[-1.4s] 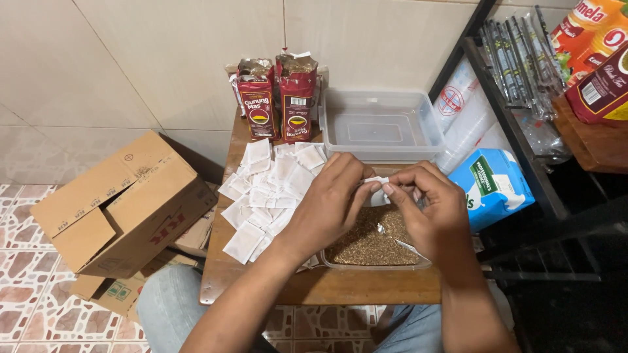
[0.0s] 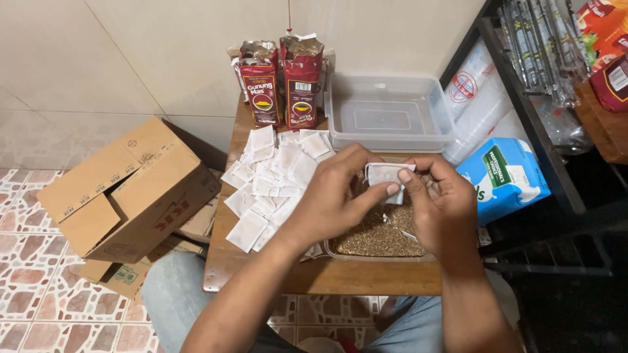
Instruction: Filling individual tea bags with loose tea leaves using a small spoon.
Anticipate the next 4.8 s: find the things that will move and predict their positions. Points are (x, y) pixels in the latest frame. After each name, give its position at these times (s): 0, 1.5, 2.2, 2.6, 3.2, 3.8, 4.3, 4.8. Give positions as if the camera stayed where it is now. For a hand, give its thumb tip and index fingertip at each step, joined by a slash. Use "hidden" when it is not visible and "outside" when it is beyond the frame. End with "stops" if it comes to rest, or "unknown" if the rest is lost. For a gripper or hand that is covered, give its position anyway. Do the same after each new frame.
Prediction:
white paper tea bag: (389, 181) (387, 181) (386, 176) (387, 174) (386, 171) (366, 174) (372, 170) (391, 169)
left hand: (390, 184)/(386, 174) (382, 173)/(381, 172) (377, 169)/(375, 167) (380, 172)/(379, 168) (395, 186)/(387, 177) (364, 163)/(361, 162) (369, 182)/(368, 170) (395, 186)/(384, 180)
right hand: (409, 180)/(402, 177) (404, 177)/(398, 172) (404, 172)/(397, 168) (402, 171)/(395, 167) (406, 167)/(401, 161) (375, 178)/(378, 167) (386, 174)/(386, 165) (402, 166)/(402, 170)

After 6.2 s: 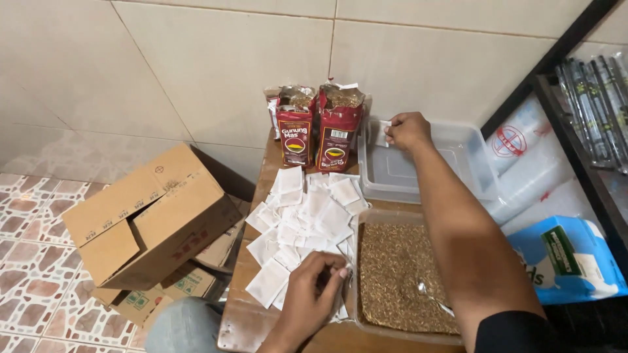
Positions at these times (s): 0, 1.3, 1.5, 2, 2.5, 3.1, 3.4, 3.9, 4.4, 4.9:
white paper tea bag: hidden hidden hidden (342, 229) (371, 262) (393, 293) (396, 299) (398, 295) (382, 279) (377, 279)
small metal spoon: (444, 307) (444, 307) (444, 307) (444, 307) (444, 307) (444, 307) (444, 307) (444, 307) (444, 307) (462, 325)
left hand: (345, 270)/(348, 264) (313, 253)/(301, 238) (317, 251)/(303, 237) (319, 257)/(291, 230) (382, 276)/(375, 270) (401, 299)/(402, 288) (414, 321)/(420, 288) (398, 293)/(399, 279) (411, 284)/(387, 275) (400, 278)/(381, 270)
right hand: (384, 130)/(387, 127) (325, 249)/(332, 228) (326, 241)/(331, 229) (341, 232)/(339, 213) (386, 283)/(390, 260) (414, 304)/(407, 298) (413, 310)/(401, 308) (392, 334)/(389, 318) (469, 334)/(484, 345) (485, 344)/(487, 342)

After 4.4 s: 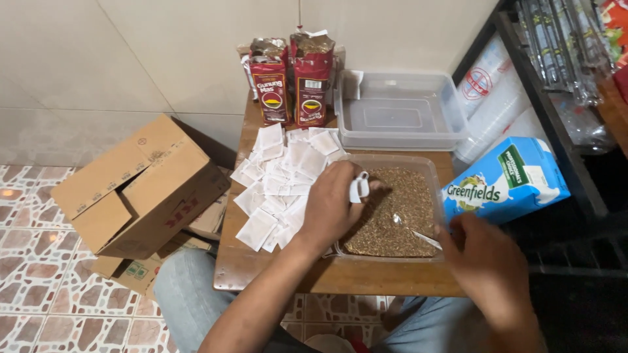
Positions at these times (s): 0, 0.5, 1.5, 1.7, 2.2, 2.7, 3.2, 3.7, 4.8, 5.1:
white paper tea bag: (358, 187) (355, 188) (358, 192) (361, 192) (381, 200) (386, 205) (391, 204) (392, 204) (368, 195) (367, 195)
small metal spoon: (422, 236) (436, 227) (439, 221) (450, 219) (456, 207) (436, 203) (428, 196) (429, 203) (456, 213) (455, 216)
left hand: (383, 186)/(363, 185) (374, 184)/(358, 182) (376, 189)/(362, 186) (376, 190)/(363, 187) (365, 204)/(373, 190) (372, 206)/(380, 192) (378, 211)/(386, 195) (384, 213)/(390, 199) (388, 192)/(372, 190) (385, 194)/(368, 192)
right hand: (438, 231)/(452, 241) (452, 237)/(454, 237) (468, 217)/(449, 223) (480, 215)/(458, 220) (490, 193)/(465, 204) (468, 183)/(446, 205) (454, 173)/(436, 186) (453, 180)/(442, 212) (471, 213)/(454, 220) (479, 214)/(460, 222)

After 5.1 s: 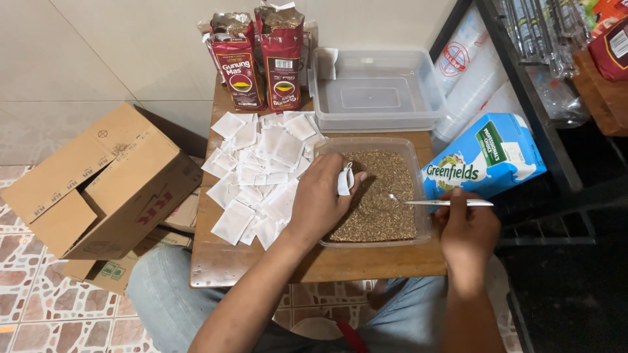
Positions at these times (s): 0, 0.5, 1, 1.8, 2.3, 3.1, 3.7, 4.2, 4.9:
white paper tea bag: (345, 180) (357, 182) (370, 192) (373, 192) (354, 184) (350, 184) (363, 188) (370, 193) (370, 192)
small metal spoon: (434, 202) (452, 193) (429, 182) (418, 180) (458, 182) (434, 207) (444, 191) (426, 180) (417, 174)
left hand: (363, 178)/(346, 176) (372, 178)/(357, 174) (353, 199)/(369, 180) (376, 200)/(375, 183) (374, 178)/(353, 182) (369, 178)/(355, 180) (353, 193)/(363, 178) (356, 203)/(370, 179) (381, 196)/(372, 182)
right hand: (459, 193)/(440, 202) (483, 178)/(459, 192) (451, 160)/(433, 176) (434, 154)/(421, 174) (491, 175)/(473, 179) (462, 198)/(441, 207) (475, 174)/(455, 186) (446, 157)/(429, 173) (437, 148)/(421, 165)

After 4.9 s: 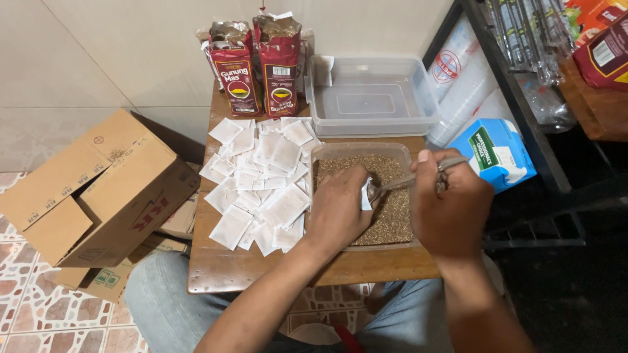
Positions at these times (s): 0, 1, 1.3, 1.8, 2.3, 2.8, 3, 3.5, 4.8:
white paper tea bag: (367, 195) (364, 193) (345, 186) (344, 185) (352, 188) (370, 198) (371, 199) (373, 195) (366, 193)
small metal spoon: (412, 177) (415, 179) (458, 185) (426, 219) (447, 201) (433, 186) (425, 179) (420, 175) (403, 179)
left hand: (377, 199)/(369, 186) (373, 199)/(366, 183) (363, 178)/(348, 183) (358, 176)/(343, 181) (367, 186)/(358, 180) (365, 206)/(369, 189) (365, 208)/(373, 181) (385, 198)/(377, 183) (397, 196)/(376, 185)
right hand: (431, 152)/(416, 169) (432, 158)/(416, 174) (498, 181)/(475, 181) (446, 205)/(430, 220) (480, 186)/(461, 197) (461, 166)/(438, 183) (445, 154)/(429, 170) (438, 142)/(432, 165) (411, 159)/(408, 178)

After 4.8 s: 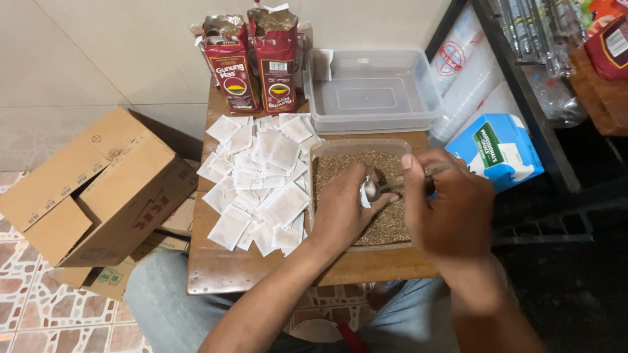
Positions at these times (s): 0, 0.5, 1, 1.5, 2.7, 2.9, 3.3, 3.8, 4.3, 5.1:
white paper tea bag: (365, 193) (363, 192) (361, 193) (349, 185) (363, 192) (370, 183) (378, 186) (382, 183) (379, 186) (378, 187)
small metal spoon: (402, 181) (406, 179) (410, 184) (475, 193) hidden hidden (416, 234) stops
left hand: (397, 196)/(375, 186) (397, 197)/(372, 183) (396, 195)/(370, 183) (374, 188)/(359, 171) (378, 208)/(363, 158) (371, 197)/(366, 157) (373, 180)/(375, 177) stops
right hand: (411, 160)/(407, 180) (412, 163)/(409, 181) (415, 167)/(411, 189) (518, 186)/(493, 190) (379, 189)/(379, 184) (390, 175)/(391, 175) (387, 182)/(382, 181) (391, 177)/(389, 175) (389, 185)/(389, 186) (389, 174)/(387, 171)

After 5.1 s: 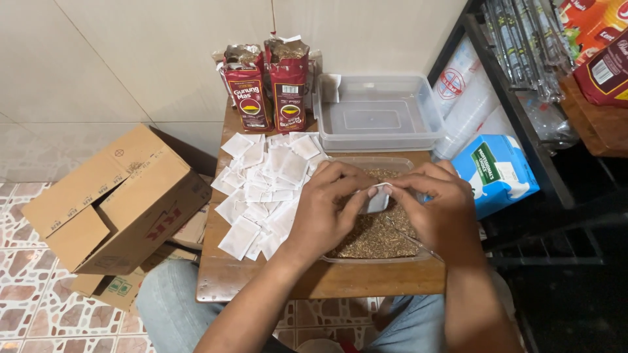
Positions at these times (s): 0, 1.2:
white paper tea bag: (378, 198) (368, 189)
left hand: (374, 190)/(378, 188) (381, 201)/(372, 193)

